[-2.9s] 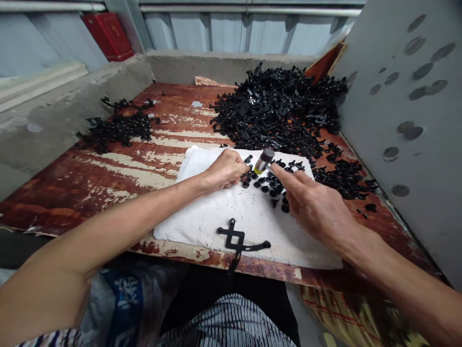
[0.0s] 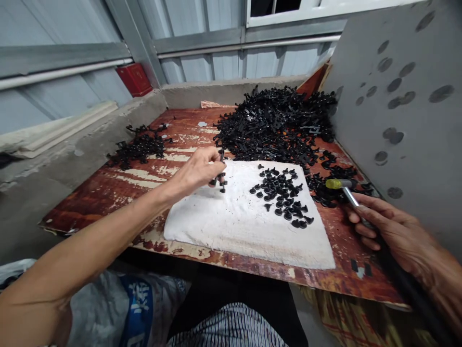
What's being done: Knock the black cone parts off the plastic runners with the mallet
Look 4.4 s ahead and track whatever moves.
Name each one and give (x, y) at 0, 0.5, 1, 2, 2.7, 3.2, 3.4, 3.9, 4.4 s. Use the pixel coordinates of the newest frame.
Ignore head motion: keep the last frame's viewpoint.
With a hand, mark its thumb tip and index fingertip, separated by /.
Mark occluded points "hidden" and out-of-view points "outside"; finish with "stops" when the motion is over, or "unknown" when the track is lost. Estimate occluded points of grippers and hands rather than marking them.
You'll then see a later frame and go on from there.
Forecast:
yellow-tipped mallet: (361, 213) (357, 211) (358, 212) (357, 211) (358, 212) (301, 192) (269, 185) (267, 188) (282, 166)
black plastic runner: (220, 175) (226, 197) (235, 187) (240, 187) (241, 187) stops
left hand: (225, 172)/(224, 171) (227, 190)/(221, 188) (238, 183)/(235, 183) (247, 184)/(243, 182) (248, 184)/(243, 181) (248, 184)/(243, 179) (251, 184)/(245, 182) (249, 185)/(246, 183) (245, 185)/(244, 183)
right hand: (347, 201)/(346, 198) (343, 206)/(344, 199) (344, 208)/(344, 199) (344, 208)/(344, 199) (343, 206)/(344, 198) (306, 200)/(293, 180) (285, 201)/(269, 183) (283, 203)/(265, 185) (292, 190)/(273, 167)

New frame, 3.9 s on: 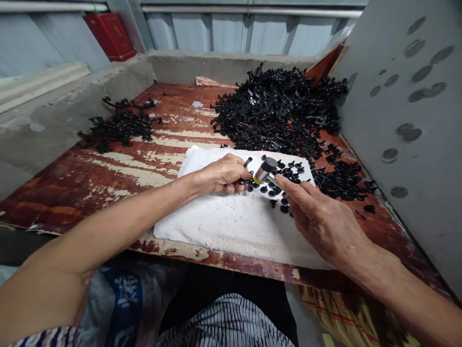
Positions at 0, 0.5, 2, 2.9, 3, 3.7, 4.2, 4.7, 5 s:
yellow-tipped mallet: (276, 183) (303, 159) (339, 203) (333, 203) (330, 201) (311, 166) (301, 165) (290, 175) (332, 173)
black plastic runner: (245, 178) (245, 177) (249, 170) (248, 172) (251, 171) (251, 171) (250, 171) (251, 171) (250, 168)
left hand: (254, 178)/(251, 176) (248, 178)/(249, 175) (258, 166)/(258, 166) (258, 168)/(255, 166) (258, 167)/(256, 164) (257, 167)/(256, 165) (255, 167)/(254, 165) (255, 167)/(252, 165) (251, 161)/(249, 163)
right hand: (293, 201)/(273, 179) (312, 189)/(291, 160) (340, 210)/(333, 189) (333, 212)/(326, 190) (331, 210)/(322, 186) (313, 191)/(295, 164) (312, 189)/(294, 164) (300, 194)/(283, 173) (331, 188)/(321, 162)

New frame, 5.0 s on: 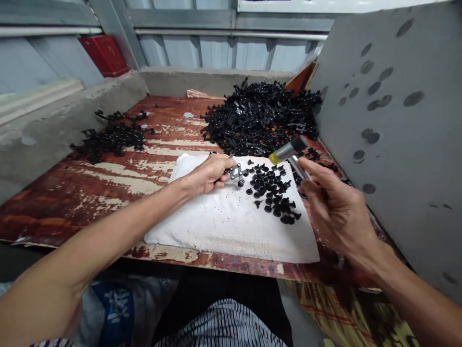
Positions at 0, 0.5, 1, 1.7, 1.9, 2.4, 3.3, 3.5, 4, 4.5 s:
yellow-tipped mallet: (303, 173) (309, 204) (311, 205) (314, 205) (279, 192) (288, 176) (281, 208) (271, 200) (271, 202) (280, 210)
black plastic runner: (235, 173) (237, 201) (236, 201) (236, 201) (235, 201) (235, 201) (215, 204) (215, 211) (230, 224) (245, 212)
left hand: (237, 167)/(234, 168) (242, 192)/(242, 197) (242, 192)/(240, 197) (241, 191)/(236, 198) (239, 190)/(234, 197) (240, 191)/(231, 197) (225, 195)/(214, 202) (225, 203)/(214, 209) (240, 215)/(231, 225) (246, 189)/(239, 196)
right hand: (303, 187)/(294, 165) (310, 209)/(303, 195) (310, 209)/(302, 196) (313, 210)/(305, 190) (298, 207)/(282, 185) (294, 200)/(274, 176) (306, 227)/(286, 205) (293, 216)/(274, 198) (257, 206)/(253, 200) (264, 210)/(269, 203)

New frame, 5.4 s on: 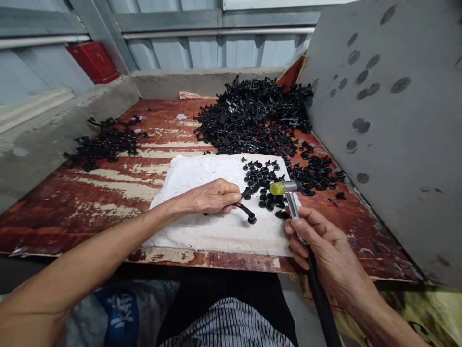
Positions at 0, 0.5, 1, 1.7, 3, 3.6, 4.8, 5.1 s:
yellow-tipped mallet: (297, 220) (297, 220) (298, 220) (270, 195) (276, 180) (288, 176) (297, 184) (321, 196)
black plastic runner: (238, 205) (238, 206) (240, 207) (237, 207) (235, 205) (235, 203) (234, 199) (124, 133)
left hand: (246, 198)/(228, 210) (247, 199)/(229, 210) (246, 202)/(229, 210) (239, 203)/(228, 206) (236, 201)/(226, 204) (237, 201)/(226, 201) (233, 192)/(223, 197) (148, 114)/(140, 113)
right hand: (288, 217)/(291, 213) (290, 218)/(293, 215) (290, 219)/(291, 216) (290, 212)/(268, 186) (295, 206)/(272, 179) (304, 201)/(283, 173) (302, 195)/(289, 175) (315, 190)/(315, 184)

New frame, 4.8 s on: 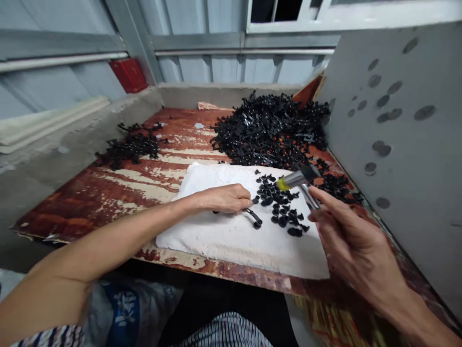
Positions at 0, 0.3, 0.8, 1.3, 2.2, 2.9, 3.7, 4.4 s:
yellow-tipped mallet: (312, 202) (336, 216) (339, 215) (343, 218) (345, 220) stops
black plastic runner: (246, 210) (151, 139) hidden hidden hidden hidden hidden hidden
bunch of black plastic runners: hidden hidden (259, 159) (244, 152) (239, 170) (235, 170) (245, 169) (239, 167)
left hand: (246, 203)/(237, 207) (173, 124)/(166, 123) (257, 164)/(253, 156) (254, 148)/(250, 145) (233, 151)/(237, 155) (281, 198)/(286, 177) (235, 168)/(242, 169) (227, 206)/(234, 208)
right hand: (317, 214)/(304, 193) (330, 209)/(330, 203) (333, 209)/(330, 206) (339, 212)/(334, 207) (339, 218)/(337, 210) (340, 218)/(337, 208) (337, 218)/(338, 210) (337, 219)/(337, 210)

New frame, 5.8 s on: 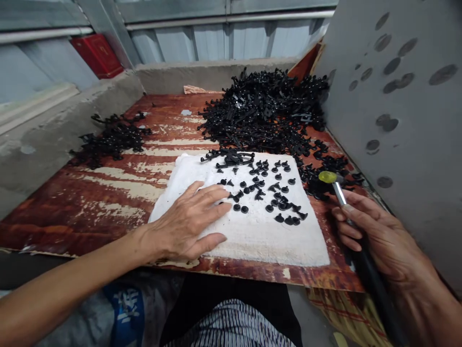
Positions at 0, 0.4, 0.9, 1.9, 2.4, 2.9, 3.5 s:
small black cone parts: (258, 193) (262, 187) (258, 192) (269, 191) (269, 191) (277, 191) (275, 193)
left hand: (224, 236)/(232, 210) (263, 247)/(270, 214) (229, 212)/(232, 192) (257, 195)/(256, 181) (260, 226)/(267, 202) (273, 212)/(275, 194) (270, 217)/(275, 200)

